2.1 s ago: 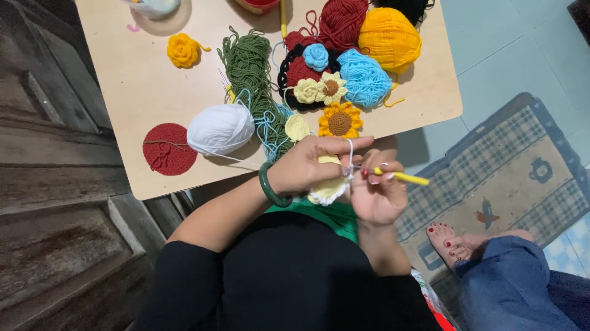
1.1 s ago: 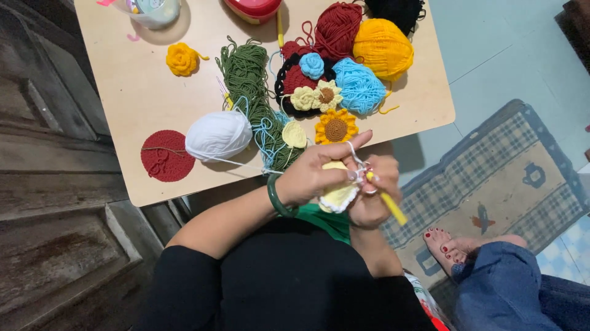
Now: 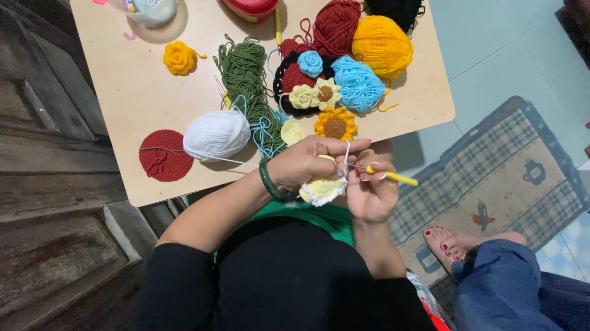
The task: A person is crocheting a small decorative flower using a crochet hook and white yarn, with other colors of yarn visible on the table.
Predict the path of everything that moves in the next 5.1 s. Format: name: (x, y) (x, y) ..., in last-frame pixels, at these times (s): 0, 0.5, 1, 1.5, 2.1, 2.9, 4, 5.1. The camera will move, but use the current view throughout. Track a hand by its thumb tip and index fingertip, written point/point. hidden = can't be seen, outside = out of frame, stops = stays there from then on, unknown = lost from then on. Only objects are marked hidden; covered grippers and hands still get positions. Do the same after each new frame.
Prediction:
yellow-handled crochet hook: (385, 174) (388, 176) (388, 166) (385, 166) (394, 169) (390, 159) (390, 158) (396, 159)
pale yellow crochet flower with white edging: (324, 182) (341, 180) (339, 178) (332, 161) (332, 163) (328, 162) (327, 166) (327, 175)
left hand: (339, 174)/(365, 142) (339, 161)/(358, 135) (349, 181)/(355, 131) (341, 165)/(348, 143) (338, 164)/(349, 128) (337, 166)/(339, 128) (334, 170)/(337, 124) (334, 172)/(334, 121)
right hand: (381, 171)/(372, 167) (378, 172)/(371, 164) (380, 163)/(372, 158) (375, 166)/(366, 164) (386, 169)/(374, 165) (390, 162)/(374, 161) (388, 160)/(374, 159) (391, 159)/(378, 156)

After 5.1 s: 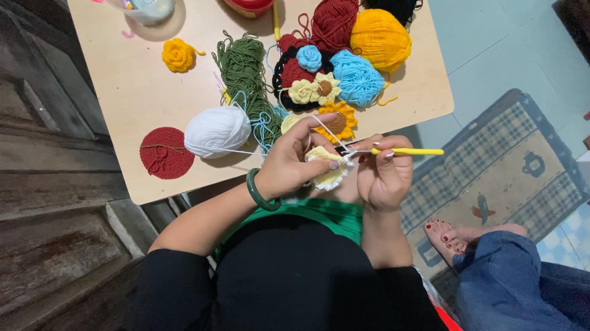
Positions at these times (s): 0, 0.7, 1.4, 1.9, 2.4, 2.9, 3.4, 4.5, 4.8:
yellow-handled crochet hook: (396, 151) (395, 151) (393, 145) (376, 124) (371, 117) (369, 121) (388, 150) (377, 183) (371, 189)
pale yellow crochet flower with white edging: (328, 168) (328, 156) (330, 167) (326, 145) (317, 150) (315, 151) (313, 152) (315, 160) (312, 159)
left hand: (335, 165)/(334, 114) (325, 158)/(330, 112) (323, 150)/(326, 110) (314, 143)/(315, 106) (316, 141)/(297, 91) (315, 144)/(294, 85) (319, 146)/(300, 89) (320, 152)/(305, 97) (316, 153)/(307, 98)
right hand: (391, 151)/(378, 149) (391, 150)/(379, 148) (390, 143)/(380, 140) (378, 123)/(369, 121) (372, 115)/(362, 114) (370, 120)/(360, 120) (375, 151)/(365, 147) (354, 177)/(349, 168) (345, 180)/(343, 170)

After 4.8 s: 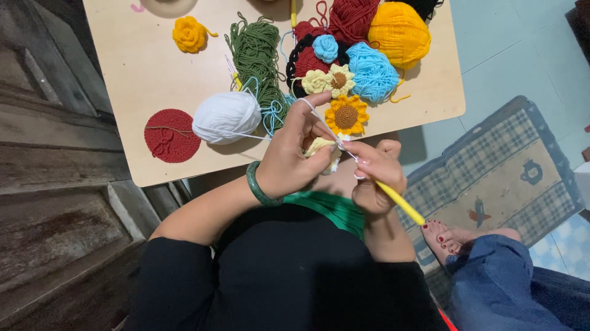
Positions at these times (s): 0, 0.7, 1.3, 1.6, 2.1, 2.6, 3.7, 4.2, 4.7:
yellow-handled crochet hook: (384, 187) (409, 168) (410, 163) (409, 168) (402, 173) (393, 179) (383, 196) (384, 193) (398, 190)
pale yellow crochet flower with white edging: (325, 152) (338, 144) (338, 145) (338, 148) (338, 151) (338, 150) (345, 154) (345, 157) (354, 173)
left hand: (330, 146)/(326, 90) (336, 143)/(332, 93) (343, 144)/(337, 90) (339, 146)/(332, 91) (343, 146)/(337, 95) (344, 144)/(348, 101) (349, 152)/(338, 96) (352, 155)/(324, 77) (362, 174)/(342, 79)
right hand: (359, 176)/(357, 165) (403, 165)/(393, 158) (403, 159)/(394, 152) (400, 163)/(391, 156) (388, 164)/(381, 159) (376, 165)/(373, 161) (366, 186)/(369, 175) (368, 182)/(369, 172) (383, 187)/(385, 178)

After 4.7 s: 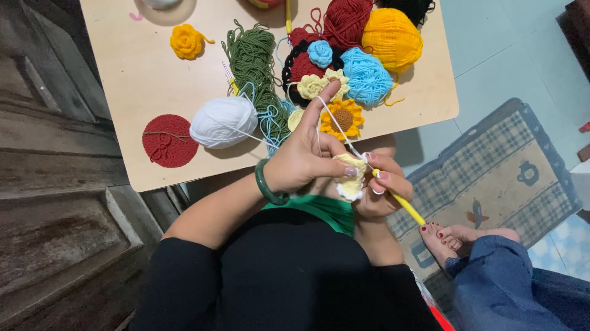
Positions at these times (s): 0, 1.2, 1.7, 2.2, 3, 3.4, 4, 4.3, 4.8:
yellow-handled crochet hook: (393, 191) (389, 159) (384, 156) (387, 162) (382, 184) (391, 181) (388, 156) (381, 153) (386, 156)
pale yellow crochet flower with white edging: (349, 176) (330, 157) (337, 151) (338, 154) (337, 158) (340, 169) (347, 181) (343, 183) (340, 177)
left hand: (357, 177)/(336, 84) (352, 157)/(351, 74) (349, 157)/(348, 86) (353, 154)/(352, 94) (354, 160)/(356, 96) (355, 171)/(360, 105) (330, 163)/(338, 136) (331, 161)/(339, 144) (323, 150)/(324, 154)
right hand: (378, 189)/(380, 180) (392, 157)/(383, 153) (385, 154)/(381, 145) (385, 158)/(381, 149) (368, 172)/(366, 168) (387, 179)/(376, 177) (387, 158)/(371, 158) (379, 156)/(364, 157) (380, 156)/(366, 155)

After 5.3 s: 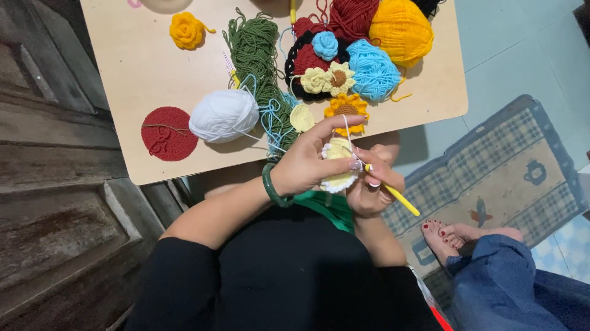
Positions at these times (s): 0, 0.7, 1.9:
yellow-handled crochet hook: (386, 186) (383, 169) (400, 184)
pale yellow crochet flower with white edging: (338, 165) (338, 167) (328, 181)
left hand: (356, 165)/(358, 111) (361, 166)/(353, 94) (352, 186)/(365, 113)
right hand: (373, 183)/(368, 175) (384, 167)/(378, 164) (389, 186)/(386, 184)

